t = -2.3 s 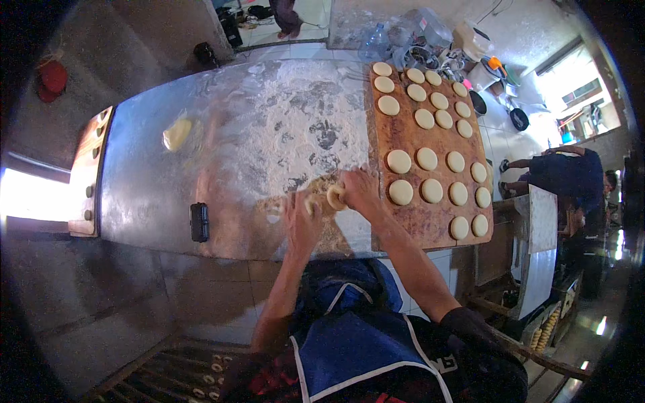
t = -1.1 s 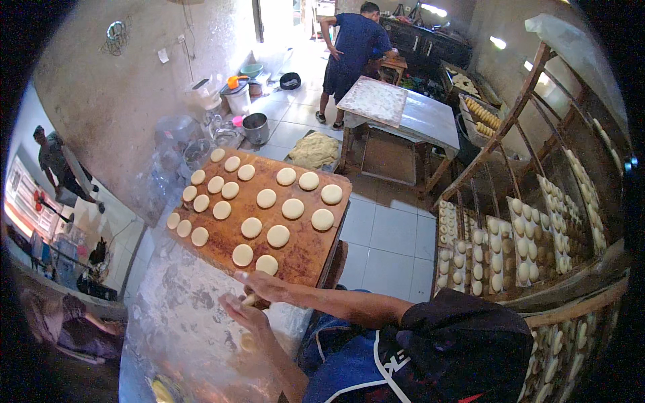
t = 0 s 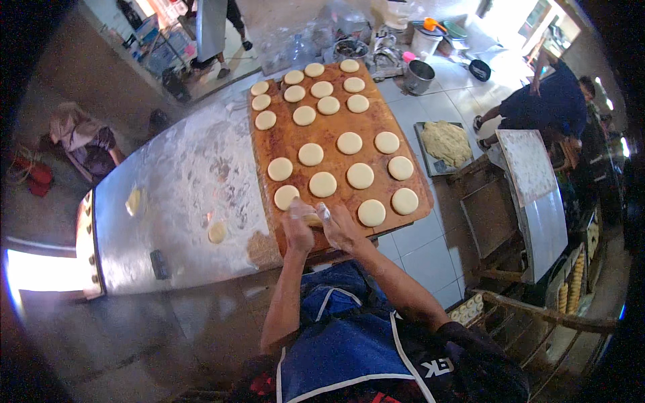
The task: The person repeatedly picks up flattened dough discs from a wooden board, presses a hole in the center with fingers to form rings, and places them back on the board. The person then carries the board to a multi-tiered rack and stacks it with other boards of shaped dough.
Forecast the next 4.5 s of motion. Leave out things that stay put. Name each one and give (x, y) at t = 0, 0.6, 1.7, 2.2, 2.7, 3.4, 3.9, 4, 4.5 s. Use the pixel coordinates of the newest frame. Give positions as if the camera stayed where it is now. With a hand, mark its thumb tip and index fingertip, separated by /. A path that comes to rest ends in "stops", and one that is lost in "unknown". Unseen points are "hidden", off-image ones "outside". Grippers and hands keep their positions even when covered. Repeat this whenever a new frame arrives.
pale round dough piece: (313, 219) (294, 228) (286, 237) stops
pale round dough piece: (286, 197) (286, 197) (221, 201) (195, 205) stops
pale round dough piece: (322, 184) (322, 184) (259, 210) (228, 210) (232, 208) (258, 200) (270, 206) (270, 207) (289, 211)
left hand: (288, 202)/(302, 207) (272, 221)/(270, 224) (225, 203)/(214, 192) (224, 217)/(219, 209) (236, 209)/(229, 200) (241, 191)/(257, 189) (250, 194)/(267, 200) (252, 195)/(270, 200) (269, 200)/(283, 206)
right hand: (316, 206)/(316, 216) (300, 241)/(308, 215) (266, 211)/(262, 198) (241, 215)/(244, 203) (237, 218)/(237, 196) (263, 176)/(266, 188) (278, 184)/(278, 203) (276, 192)/(279, 207) (300, 192)/(296, 206)

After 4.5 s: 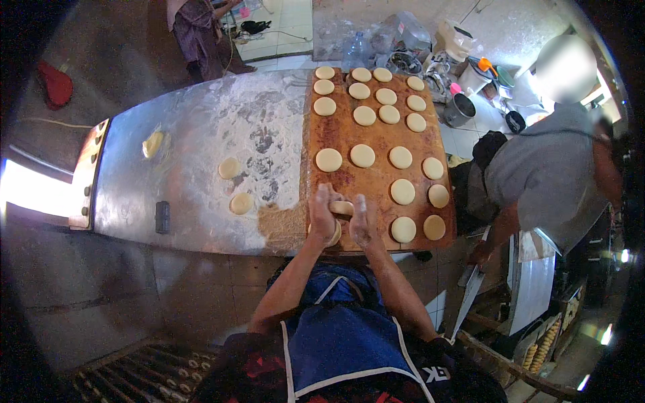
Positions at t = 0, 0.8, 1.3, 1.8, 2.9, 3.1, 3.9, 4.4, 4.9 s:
pale round dough piece: (342, 208) (326, 196) stops
pale round dough piece: (362, 155) (361, 154) (348, 162) (273, 173) (289, 173) (306, 176) (329, 180) (332, 177) (328, 145)
pale round dough piece: (329, 159) (329, 159) (327, 164) (241, 168) stops
left hand: (320, 189)/(331, 200) (323, 191)/(320, 183) (330, 174)/(322, 158) (255, 177)/(246, 164) (274, 161)/(280, 159) (304, 159)/(303, 166) (318, 161)/(321, 168) (313, 157)/(321, 168) (292, 133)/(302, 147)
right hand: (356, 192)/(342, 203) (358, 155)/(364, 139) (344, 169)/(349, 157) (277, 167)/(283, 158) (312, 154)/(306, 168) (316, 158)/(311, 171) (332, 172)/(329, 176) (333, 174)/(332, 182) (327, 154)/(334, 155)

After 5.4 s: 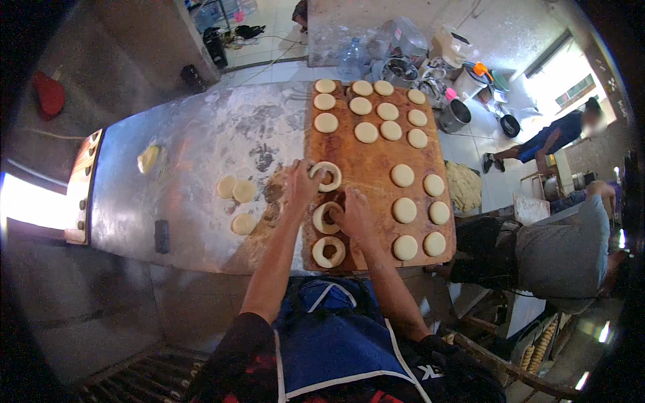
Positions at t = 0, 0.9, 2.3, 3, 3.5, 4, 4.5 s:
pale round dough piece: (244, 190) (256, 195) (283, 203) (319, 203) (365, 241) (370, 254) (370, 254)
pale round dough piece: (405, 248) (405, 248) (405, 248) (405, 248) (405, 248) (404, 245) (354, 245)
left hand: (317, 171)/(311, 164) (254, 204)/(255, 194) (272, 184)/(281, 193) (306, 183)/(316, 195) (341, 213)/(349, 220) (370, 248)/(370, 236) (254, 220)/(249, 214)
right hand: (334, 209)/(347, 186) (259, 200)/(262, 185) (293, 184)/(290, 199) (331, 189)/(326, 209) (366, 250)/(374, 251) (407, 246)/(414, 232) (352, 259)/(354, 245)

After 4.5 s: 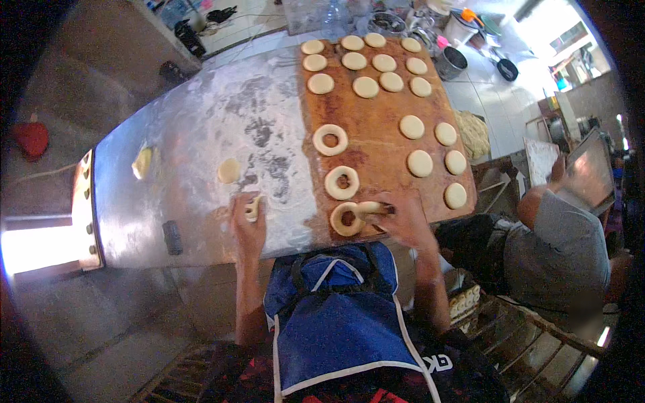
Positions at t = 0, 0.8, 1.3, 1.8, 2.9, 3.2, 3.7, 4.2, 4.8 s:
pale round dough piece: (373, 209) (277, 204) (267, 218) (285, 200) (354, 191) (379, 178) stops
pale round dough piece: (419, 163) (419, 163) (419, 163) (419, 163) (419, 163) (419, 163) (418, 161) (389, 168) (258, 186)
left hand: (263, 200)/(256, 194) (277, 213)/(275, 206) (269, 219)/(260, 199) (269, 181)/(279, 191) (330, 170)/(342, 174) (351, 156)/(352, 161) (380, 166)/(376, 156) (238, 178)/(233, 174) (250, 194)/(248, 187)
right hand: (374, 223)/(374, 208) (279, 209)/(288, 190) (268, 214)/(266, 202) (291, 182)/(294, 201) (364, 186)/(365, 187) (380, 189)/(387, 182) (415, 168)/(425, 150) (380, 179)/(382, 165) (267, 189)/(274, 175)

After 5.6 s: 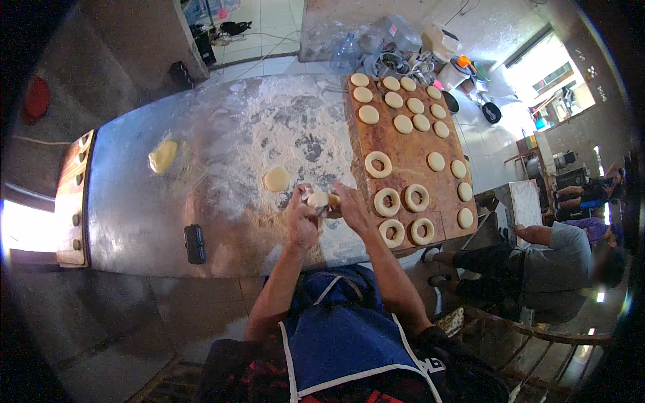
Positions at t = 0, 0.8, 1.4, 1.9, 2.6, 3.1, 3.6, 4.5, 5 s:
pale round dough piece: (321, 200) (372, 192) (411, 178) (401, 161) (407, 160) stops
pale round dough piece: (435, 161) (435, 161) (435, 161) (433, 160) (346, 183) (309, 189) (310, 195) (366, 197) (408, 201)
left hand: (313, 209)/(309, 193) (354, 173)/(360, 188) (391, 159)/(389, 152) (398, 155)/(391, 149) (290, 161)/(283, 157) (302, 195)/(298, 191) (307, 193)/(304, 183) (345, 176)/(353, 184) (387, 177)/(394, 184)
right hand: (345, 184)/(334, 187) (382, 174)/(375, 199) (425, 167)/(415, 175) (428, 163)/(435, 153) (346, 189)/(345, 175) (315, 192)/(320, 185) (314, 200)/(321, 178) (379, 177)/(364, 187) (421, 191)/(409, 199)

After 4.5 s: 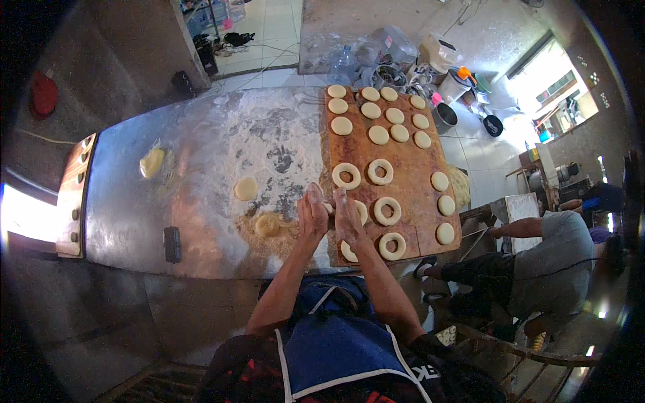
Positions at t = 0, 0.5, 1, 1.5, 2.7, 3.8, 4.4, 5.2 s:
pale round dough piece: (328, 209) (373, 214) (414, 228) (420, 238) stops
pale round dough piece: (444, 234) (444, 234) (444, 234) (444, 234) (304, 225) (318, 221) (358, 217) (392, 212)
left hand: (307, 187)/(318, 195) (353, 189)/(363, 196) (408, 209)/(406, 219) (421, 222)/(415, 219) (253, 226)/(251, 219) (308, 230)/(300, 207) (343, 193)/(350, 205) (378, 194)/(382, 199)
right hand: (340, 189)/(330, 198) (389, 203)/(378, 212) (424, 224)/(408, 230) (435, 246)/(448, 236) (311, 220)/(311, 209) (330, 206)/(323, 203) (374, 196)/(355, 206) (403, 200)/(389, 214)

